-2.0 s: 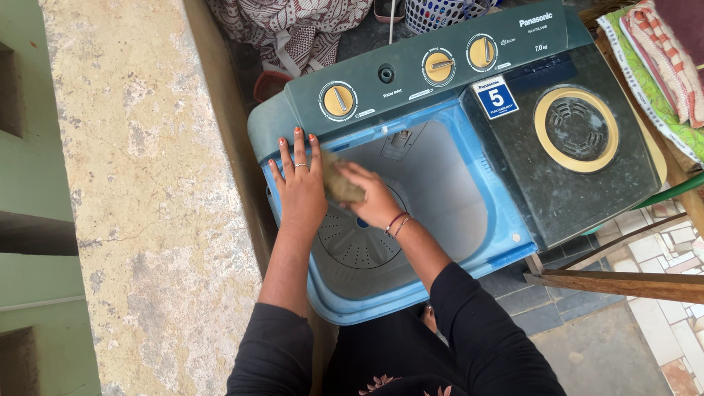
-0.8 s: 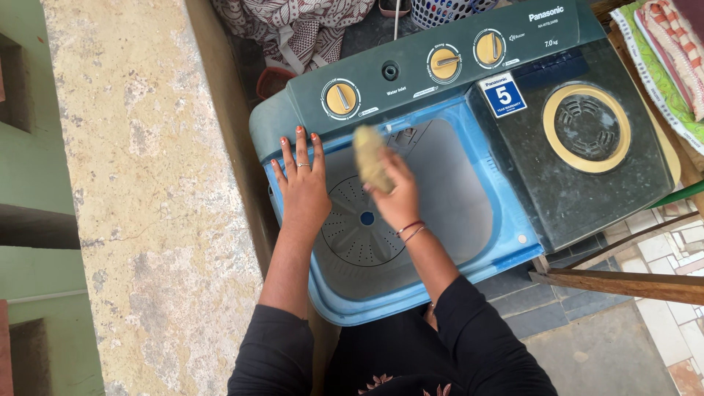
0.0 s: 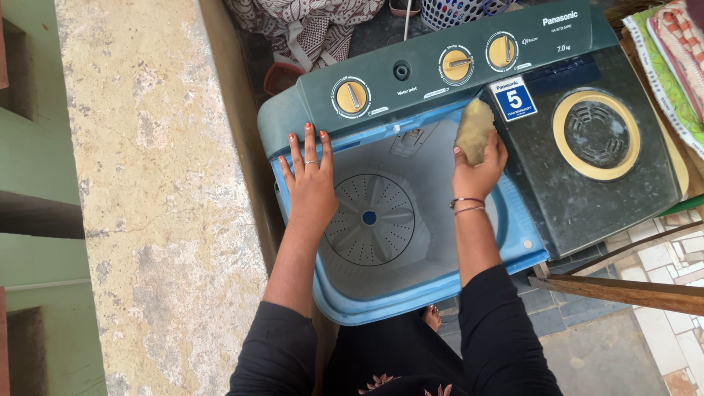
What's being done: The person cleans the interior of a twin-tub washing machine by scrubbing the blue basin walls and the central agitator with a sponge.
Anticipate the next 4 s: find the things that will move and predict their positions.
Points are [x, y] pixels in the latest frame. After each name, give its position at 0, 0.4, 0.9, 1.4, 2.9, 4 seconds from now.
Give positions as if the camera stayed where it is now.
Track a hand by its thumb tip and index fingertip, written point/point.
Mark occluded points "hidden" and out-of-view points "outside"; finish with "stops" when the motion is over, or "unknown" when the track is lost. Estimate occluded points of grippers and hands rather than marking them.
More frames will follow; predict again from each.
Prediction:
worn yellow-brown sponge: [474, 131] [462, 123] [399, 141] [347, 172] [474, 145] [478, 186]
left hand: [317, 184]/[323, 134] [316, 185]/[323, 133] [319, 186]/[324, 134] [325, 187]/[323, 134] [339, 190]/[349, 138] [340, 192]/[347, 146]
right hand: [453, 147]/[492, 121] [443, 139]/[477, 109] [385, 163]/[403, 128] [349, 195]/[340, 163] [465, 169]/[484, 143] [461, 208]/[484, 182]

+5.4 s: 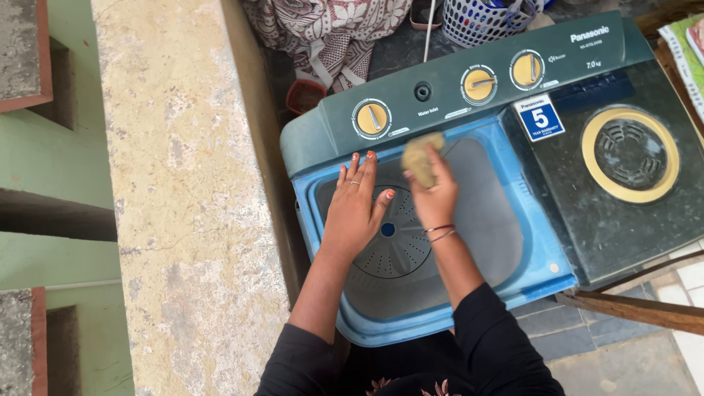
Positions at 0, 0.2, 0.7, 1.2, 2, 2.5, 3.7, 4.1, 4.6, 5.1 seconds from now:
worn yellow-brown sponge: [421, 158] [400, 164] [330, 187] [318, 195] [322, 203] [384, 179] [384, 81] [382, 90] [381, 115] [377, 139]
left hand: [392, 191]/[371, 155] [391, 192]/[370, 156] [392, 192]/[365, 151] [390, 189]/[364, 153] [387, 191]/[364, 156] [369, 185]/[354, 151] [358, 190]/[349, 144] [357, 191]/[346, 145] [353, 192]/[340, 145] [352, 192]/[339, 146]
right hand: [408, 172]/[427, 142] [388, 180]/[406, 149] [338, 208]/[340, 183] [326, 226]/[320, 189] [350, 237]/[347, 228] [391, 198]/[392, 161] [376, 123]/[386, 77] [380, 135]/[386, 89] [382, 156]/[385, 114] [371, 177]/[379, 131]

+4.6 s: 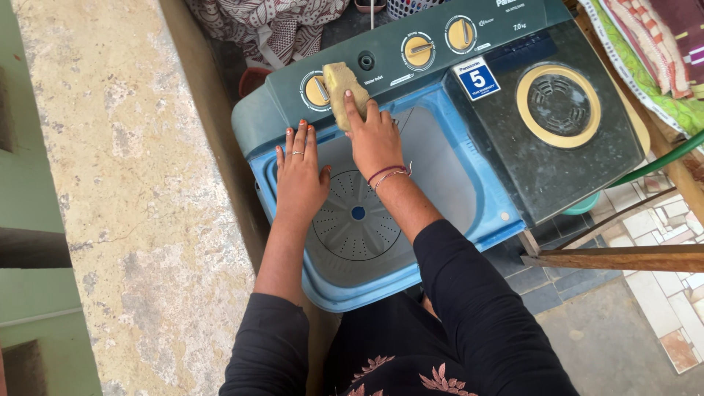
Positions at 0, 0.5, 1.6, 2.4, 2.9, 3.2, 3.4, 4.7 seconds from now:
worn yellow-brown sponge: [343, 95] [342, 117] [431, 111] [373, 137] [381, 134] [350, 157] [342, 157] [363, 131]
right hand: [349, 135]/[347, 93] [341, 154]/[343, 110] [419, 117]/[447, 102] [399, 135]/[391, 131] [395, 142]/[394, 122] [372, 156]/[363, 140] [362, 157]/[352, 142] [373, 143]/[371, 124]

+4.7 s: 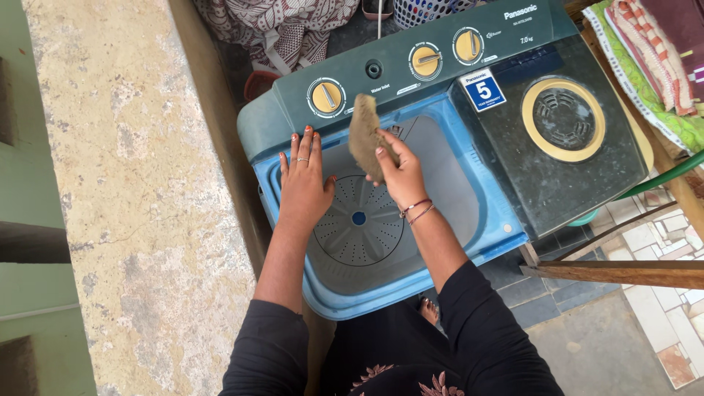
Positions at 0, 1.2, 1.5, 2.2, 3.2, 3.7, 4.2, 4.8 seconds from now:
worn yellow-brown sponge: [368, 137] [346, 175] [392, 139] [347, 174] [343, 178] [433, 127] [363, 152] [455, 128]
left hand: [330, 181]/[314, 134] [314, 184]/[314, 133] [316, 185]/[317, 134] [315, 184]/[315, 132] [318, 184]/[316, 133] stops
right hand: [378, 149]/[377, 131] [364, 166]/[353, 157] [421, 140]/[416, 131] [364, 171]/[355, 158] [358, 173]/[350, 162] [451, 140]/[451, 127] [380, 160]/[373, 148] [463, 141]/[459, 134]

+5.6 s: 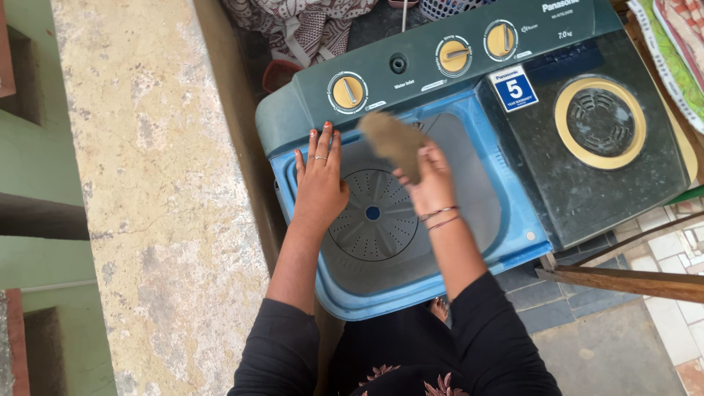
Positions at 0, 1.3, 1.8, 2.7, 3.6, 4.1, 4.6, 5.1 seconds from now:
worn yellow-brown sponge: [394, 144] [483, 132] [381, 160] [471, 132] [462, 147] [428, 161] [392, 156] [429, 148]
right hand: [422, 149]/[416, 139] [499, 149]/[494, 139] [388, 176]/[392, 158] [475, 142]/[491, 135] [480, 156]/[481, 129] [435, 174]/[438, 151] [395, 170]/[400, 147] [447, 155]/[456, 140]

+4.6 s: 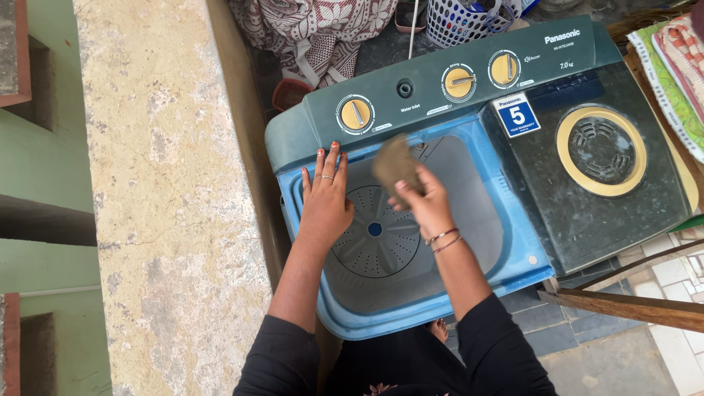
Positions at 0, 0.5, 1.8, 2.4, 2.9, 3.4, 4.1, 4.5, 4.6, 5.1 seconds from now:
worn yellow-brown sponge: [397, 169] [434, 163] [385, 191] [294, 135] [296, 146] [319, 148] [386, 195] [383, 193] [393, 186] [407, 185]
left hand: [338, 202]/[342, 155] [337, 207]/[341, 159] [398, 221]/[386, 173] [312, 159]/[256, 132] [314, 163]/[289, 132] [338, 170]/[325, 136] [389, 222]/[383, 175] [364, 203]/[361, 175] [352, 189]/[347, 159] [341, 193]/[318, 148]
right hand: [400, 183]/[405, 161] [451, 170]/[461, 156] [400, 219]/[391, 204] [388, 219]/[390, 207] [387, 216]/[390, 209] [385, 216]/[387, 210] [386, 209]/[379, 197] [385, 209]/[397, 183] [388, 202]/[413, 179] [405, 194]/[425, 179]

